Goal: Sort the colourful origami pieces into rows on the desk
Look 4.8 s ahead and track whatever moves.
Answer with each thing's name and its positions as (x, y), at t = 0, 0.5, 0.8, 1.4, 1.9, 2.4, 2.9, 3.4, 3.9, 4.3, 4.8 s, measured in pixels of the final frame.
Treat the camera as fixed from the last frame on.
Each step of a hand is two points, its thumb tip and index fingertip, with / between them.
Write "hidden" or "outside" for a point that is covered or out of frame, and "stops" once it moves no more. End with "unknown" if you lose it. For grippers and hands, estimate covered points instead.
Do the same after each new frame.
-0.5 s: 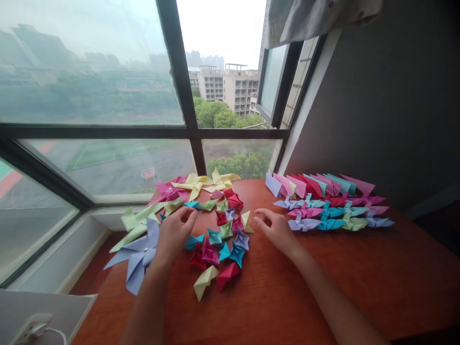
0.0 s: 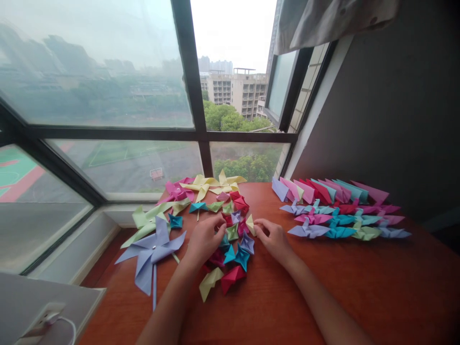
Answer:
magenta paper crane: (176, 193) (176, 193) (179, 191) (209, 213) (253, 225) (247, 230) (246, 236) (250, 241) (247, 233) (247, 229) (242, 221)
left hand: (228, 229)/(229, 228) (192, 201)/(184, 191) (191, 200)/(186, 193) (217, 230)/(216, 224) (248, 231)/(238, 240) (239, 233)/(240, 233) (244, 240)/(245, 242) (247, 242)/(242, 252) (238, 234)/(235, 242) (237, 230)/(231, 239) (235, 224)/(231, 234)
right hand: (256, 227)/(252, 227) (256, 228)/(253, 234) (255, 229)/(252, 233) (258, 227)/(254, 232) (271, 216)/(260, 215) (261, 230)/(260, 229) (252, 243)/(250, 243) (260, 240)/(259, 247) (272, 225)/(271, 236) (274, 218)/(273, 229) (271, 218)/(269, 226)

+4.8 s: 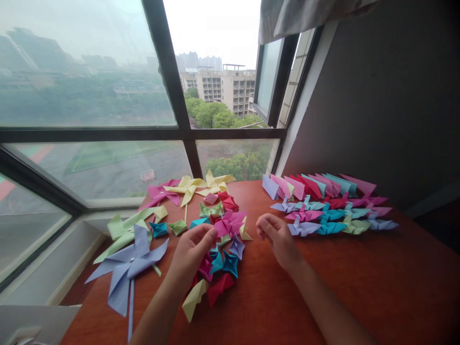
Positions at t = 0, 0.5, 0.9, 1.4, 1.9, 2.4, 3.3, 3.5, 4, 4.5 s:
magenta paper crane: (229, 225) (236, 229) (237, 229) (244, 224) (402, 213) (430, 235) (414, 220) stops
left hand: (220, 230)/(217, 241) (232, 240)/(233, 245) (234, 245)/(234, 251) (232, 242)/(228, 256) (231, 237)/(229, 251) stops
right hand: (259, 221)/(257, 229) (252, 228)/(250, 232) (248, 229)/(246, 232) (257, 222)/(255, 225) (409, 225)/(408, 222) (433, 244)/(436, 246) (407, 229)/(411, 231) stops

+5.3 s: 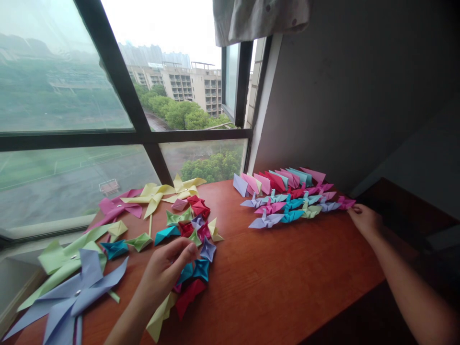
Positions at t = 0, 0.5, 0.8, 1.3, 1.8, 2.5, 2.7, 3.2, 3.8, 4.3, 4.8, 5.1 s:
lavender paper boat: (208, 251) (208, 251) (208, 251) (208, 251) (208, 251) (208, 251) (208, 251) (206, 255) (207, 252) (271, 244) (276, 244) (276, 244)
left hand: (197, 247)/(197, 258) (198, 247)/(197, 259) (198, 247)/(197, 258) (198, 248)/(196, 258) (189, 244)/(189, 253) (156, 300)/(158, 299) (156, 317)/(161, 307) (178, 306)/(176, 286) (176, 303)/(177, 284) (176, 302)/(174, 281) stops
right hand: (348, 211)/(349, 212) (345, 210)/(347, 211) (348, 214)/(345, 212) (334, 208)/(335, 208) unknown

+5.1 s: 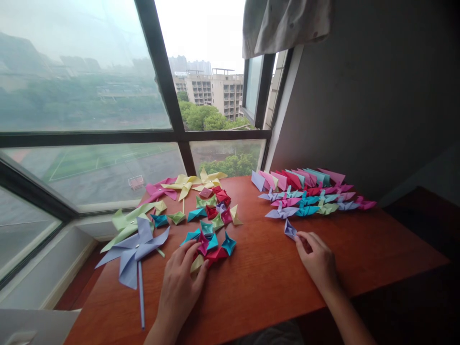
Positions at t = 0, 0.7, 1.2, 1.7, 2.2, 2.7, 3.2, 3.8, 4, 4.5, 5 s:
teal paper boat: (229, 244) (229, 244) (226, 246) (232, 244) (287, 230) (303, 223) (305, 227) stops
right hand: (297, 238)/(296, 236) (247, 260)/(244, 256) (236, 255)/(230, 254) (241, 254)/(237, 257) (296, 245)/(295, 246) (310, 230)/(308, 229) (313, 234)/(311, 233) (312, 235)/(310, 233) (313, 235)/(310, 232) (313, 235)/(310, 230) (312, 243)/(309, 236)

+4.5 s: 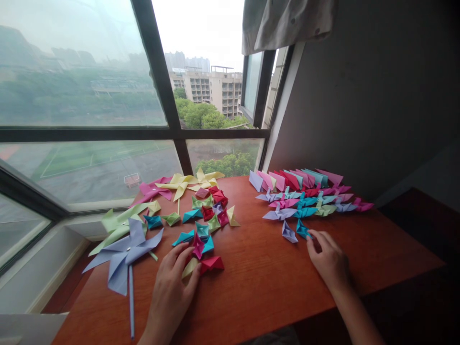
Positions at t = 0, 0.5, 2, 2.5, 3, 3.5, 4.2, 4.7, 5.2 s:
red paper boat: (212, 264) (212, 264) (216, 273) (210, 265) (282, 231) (318, 230) stops
left hand: (198, 263)/(195, 250) (193, 263)/(192, 250) (204, 279)/(212, 276) (197, 271)/(203, 267) (191, 267)/(195, 260) stops
right hand: (310, 237)/(308, 232) (310, 246)/(307, 238) (227, 260)/(220, 270) (229, 261)/(223, 262) (294, 247)/(294, 245) (327, 238)/(328, 238) (325, 238)/(326, 238) (325, 238)/(327, 238) (325, 237)/(327, 233)

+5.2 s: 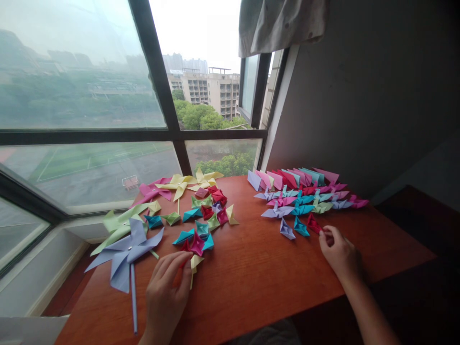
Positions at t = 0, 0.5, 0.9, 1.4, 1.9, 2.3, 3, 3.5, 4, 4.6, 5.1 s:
pale yellow paper boat: (195, 264) (195, 264) (195, 264) (195, 264) (195, 264) (194, 264) (198, 270) (208, 269) (201, 269) (204, 271) (209, 269)
left hand: (189, 264)/(193, 256) (189, 263)/(193, 256) (188, 263)/(193, 257) (188, 263)/(193, 256) (181, 261)/(185, 254) (190, 261)/(192, 254) (194, 268)/(198, 258) (200, 274)/(205, 266) (195, 268)/(199, 265) (200, 271)/(204, 270) (201, 272)/(206, 267)
right hand: (322, 234)/(323, 230) (323, 233)/(320, 229) (323, 233)/(320, 229) (323, 233)/(321, 229) (321, 239)/(318, 234) (233, 274)/(225, 265) (206, 271)/(201, 270) (214, 264)/(210, 267) (214, 271)/(210, 263) (213, 273)/(206, 272) (217, 266)/(212, 269)

